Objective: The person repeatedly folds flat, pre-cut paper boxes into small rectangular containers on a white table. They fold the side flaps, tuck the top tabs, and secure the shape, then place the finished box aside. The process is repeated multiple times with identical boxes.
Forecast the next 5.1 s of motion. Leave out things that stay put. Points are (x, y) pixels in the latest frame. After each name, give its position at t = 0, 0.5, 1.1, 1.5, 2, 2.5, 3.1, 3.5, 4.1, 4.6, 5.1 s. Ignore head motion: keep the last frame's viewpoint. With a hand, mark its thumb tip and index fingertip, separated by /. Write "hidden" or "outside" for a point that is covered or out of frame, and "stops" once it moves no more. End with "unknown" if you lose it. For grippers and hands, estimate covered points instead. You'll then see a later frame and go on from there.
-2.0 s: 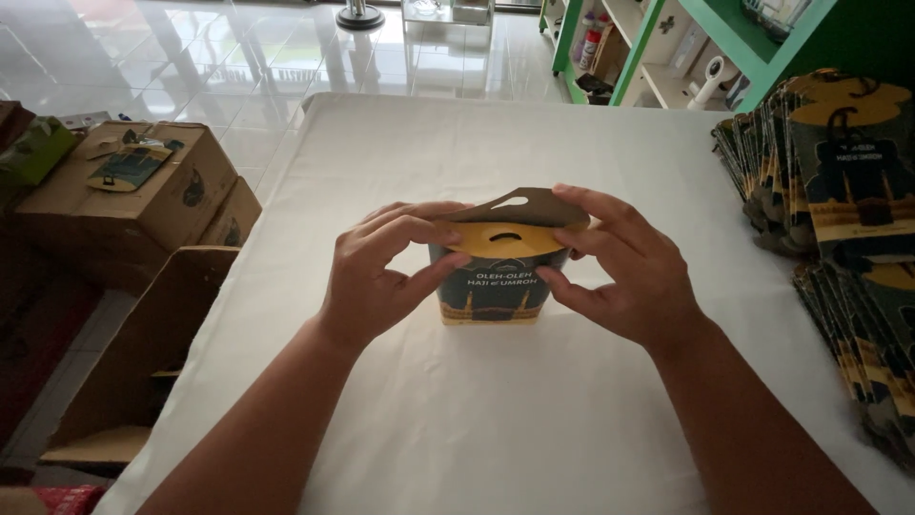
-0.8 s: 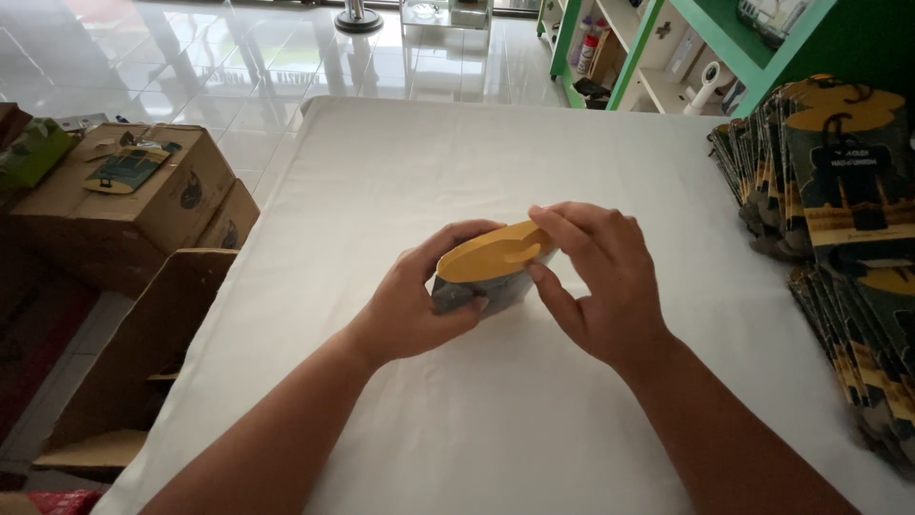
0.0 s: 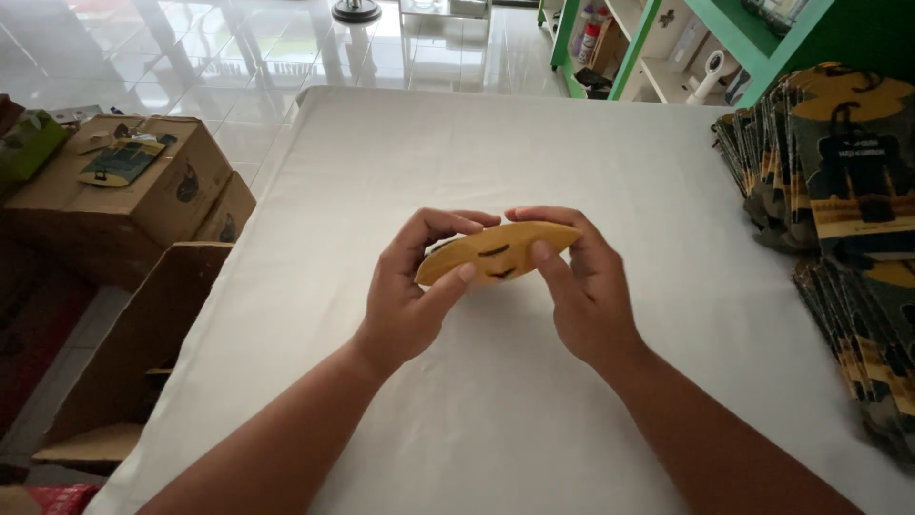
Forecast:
green and yellow paper gift box: (496, 253) (499, 264) (497, 278) (494, 276) (499, 274) (483, 266) (497, 267) (492, 240) (514, 225) (518, 227) (483, 217)
left hand: (477, 265)/(479, 233) (471, 252)/(474, 246) (476, 255)/(472, 263) (439, 236)/(469, 259) (501, 307)/(483, 261) (502, 298)/(490, 250) (491, 293)/(495, 257) (479, 267)/(446, 187) (475, 270)/(437, 193) (482, 259)/(469, 197) (513, 305)/(465, 201)
right hand: (539, 241)/(519, 210) (550, 245)/(524, 239) (529, 248)/(500, 250) (534, 248)/(494, 249) (530, 247)/(498, 244) (505, 269)/(501, 267) (530, 291)/(530, 277) (540, 293)/(614, 174) (504, 245)/(506, 244) (498, 274)/(522, 234) (486, 301)/(506, 259)

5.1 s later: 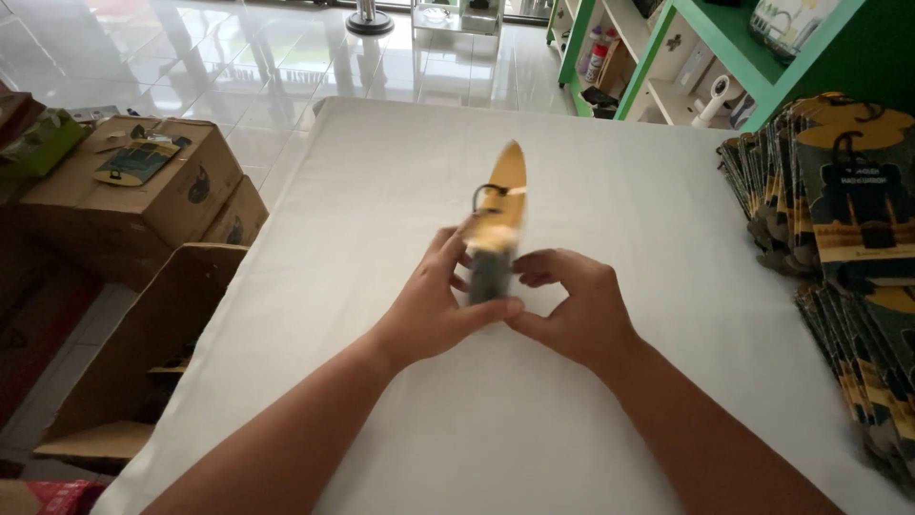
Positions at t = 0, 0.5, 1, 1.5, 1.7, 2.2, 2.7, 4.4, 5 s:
green and yellow paper gift box: (496, 229) (497, 255) (497, 256) (486, 246) (481, 231) (605, 211) (431, 233) hidden hidden
left hand: (523, 315)/(479, 213) (497, 240)/(493, 250) (499, 239)/(497, 254) (487, 230)/(484, 254) (466, 213)/(421, 207) (614, 233)/(589, 183) (459, 235)/(386, 189) (507, 319)/(497, 255) (465, 246)/(471, 232)
right hand: (496, 311)/(516, 270) (540, 252)/(570, 199) (529, 256)/(583, 179) (525, 265)/(578, 192) (527, 266)/(559, 208) (691, 379)/(707, 306) (792, 425)/(784, 383) unknown

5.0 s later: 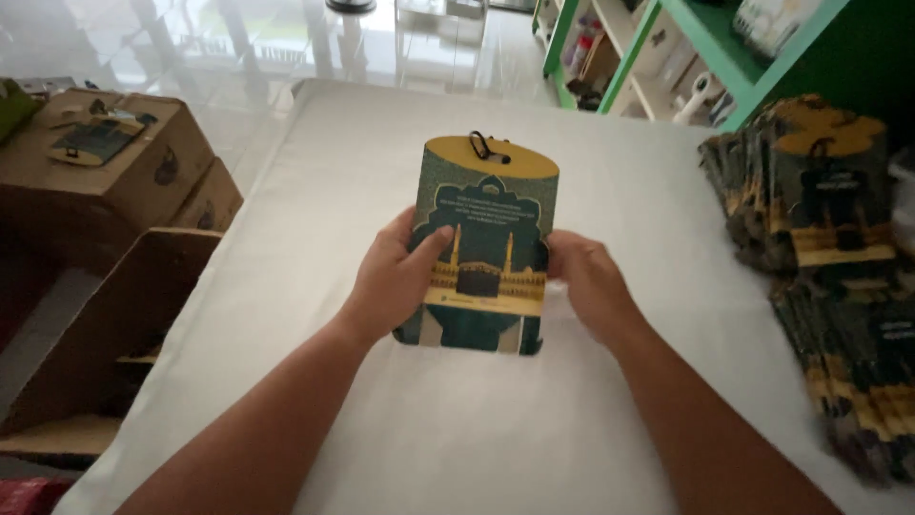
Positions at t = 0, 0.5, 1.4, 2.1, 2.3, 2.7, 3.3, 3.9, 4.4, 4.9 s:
green and yellow paper gift box: (482, 246) (535, 241) (506, 237) (506, 264) (506, 262) (492, 235) (523, 267) (522, 272) (515, 270) (525, 268)
left hand: (463, 226)/(468, 213) (397, 193)/(429, 176) (471, 224)/(476, 206) (517, 286)/(487, 182) (519, 302)/(479, 184) (502, 269)/(465, 195) (481, 262)/(494, 251) (483, 261)/(481, 253) (470, 241)/(491, 222) (511, 302)/(519, 261)
right hand: (536, 244)/(522, 243) (566, 241)/(554, 243) (540, 254)/(532, 225) (528, 291)/(522, 204) (519, 295)/(519, 206) (551, 272)/(625, 204) (543, 286)/(557, 243) (573, 273)/(568, 260) (546, 330)/(608, 285) (552, 316)/(587, 265)

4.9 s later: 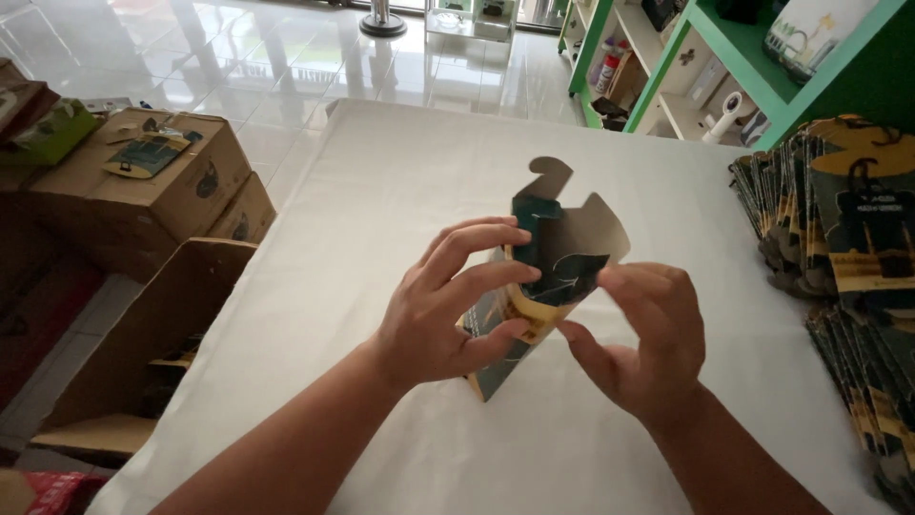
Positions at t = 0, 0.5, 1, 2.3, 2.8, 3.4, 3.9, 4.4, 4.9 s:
green and yellow paper gift box: (539, 283) (540, 278) (543, 279) (547, 262) (537, 262) (537, 259) (576, 253) (559, 262) (570, 282)
left hand: (525, 316)/(532, 276) (520, 324)/(528, 303) (523, 324)/(521, 304) (556, 340)/(561, 315) (556, 343)/(541, 309) (559, 345)/(522, 294) (513, 283)/(510, 263) (507, 288)/(528, 247) (538, 304)/(533, 277)
right hand: (566, 332)/(602, 281) (559, 326)/(565, 291) (539, 332)/(562, 307) (561, 337)/(563, 290) (566, 328)/(557, 315) (577, 349)/(551, 316) (659, 271)/(695, 243) (589, 267)/(585, 256) (566, 281)/(567, 275)

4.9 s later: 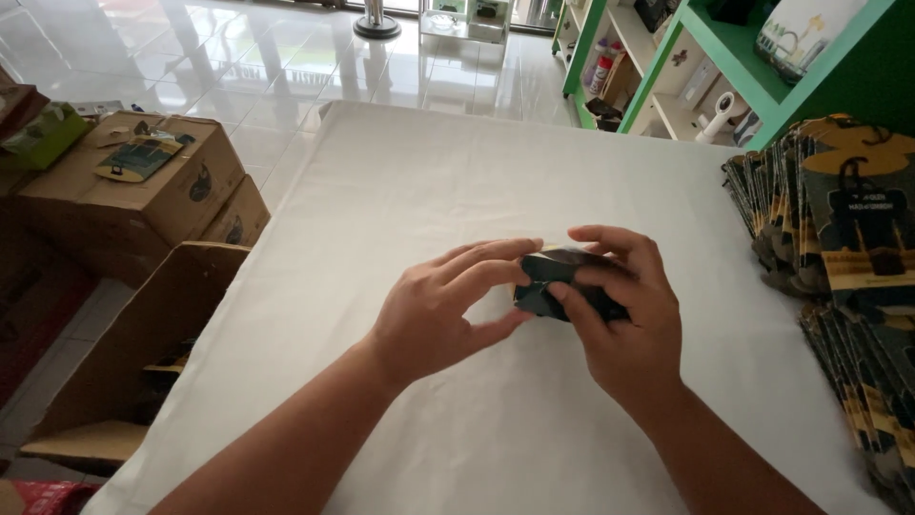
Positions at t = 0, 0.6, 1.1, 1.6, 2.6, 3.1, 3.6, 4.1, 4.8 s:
green and yellow paper gift box: (563, 283) (561, 287) (562, 286) (547, 281) (522, 283) (513, 269) (522, 265) (524, 262) (547, 306)
left hand: (531, 306)/(526, 279) (524, 308)/(525, 279) (527, 309)/(521, 285) (503, 286)/(535, 247) (528, 312)/(533, 305) (526, 314)/(526, 263) (492, 286)/(479, 257) (492, 264)/(461, 225) (535, 377)/(541, 308)
right hand: (560, 283)/(561, 277) (563, 292)/(566, 299) (573, 300)/(560, 294) (581, 287)/(563, 259) (543, 307)/(533, 278) (545, 299)/(552, 261) (550, 292)/(570, 252) (536, 313)/(556, 285) (573, 316)/(591, 233)

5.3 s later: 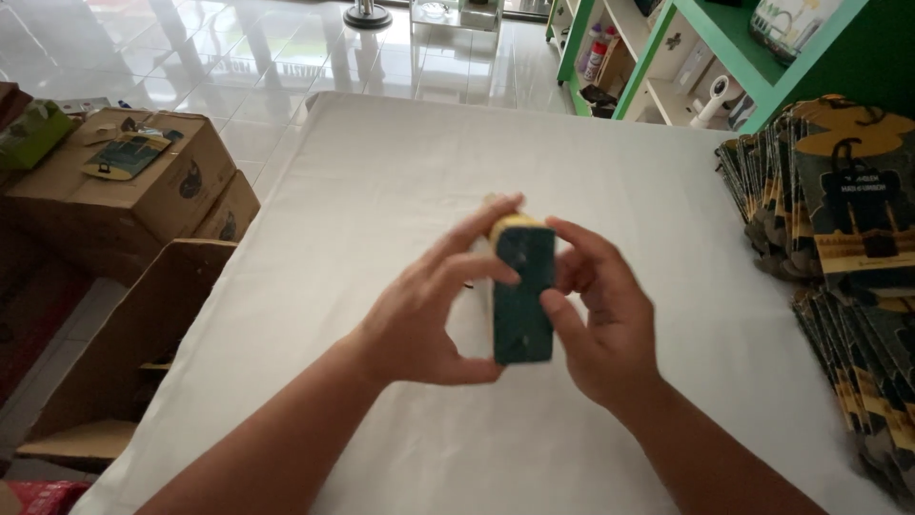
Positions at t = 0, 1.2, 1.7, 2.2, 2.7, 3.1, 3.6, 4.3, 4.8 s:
green and yellow paper gift box: (522, 286) (527, 291) (528, 290) (525, 288) (522, 264) (519, 242) (515, 248) (501, 215) (513, 186)
left hand: (516, 357)/(516, 280) (510, 356)/(500, 295) (509, 355)/(503, 294) (515, 353)/(517, 308) (535, 335)/(503, 257) (494, 270)/(488, 225) (483, 276)/(482, 248) (465, 258)/(455, 210) (485, 255)/(470, 232)
right hand: (553, 287)/(554, 232) (553, 281)/(575, 264) (549, 291)/(564, 264) (568, 280)/(579, 258) (501, 331)/(572, 227) (546, 275)/(571, 219) (550, 281)/(552, 258) (602, 278)/(603, 304) (556, 245)/(562, 227)

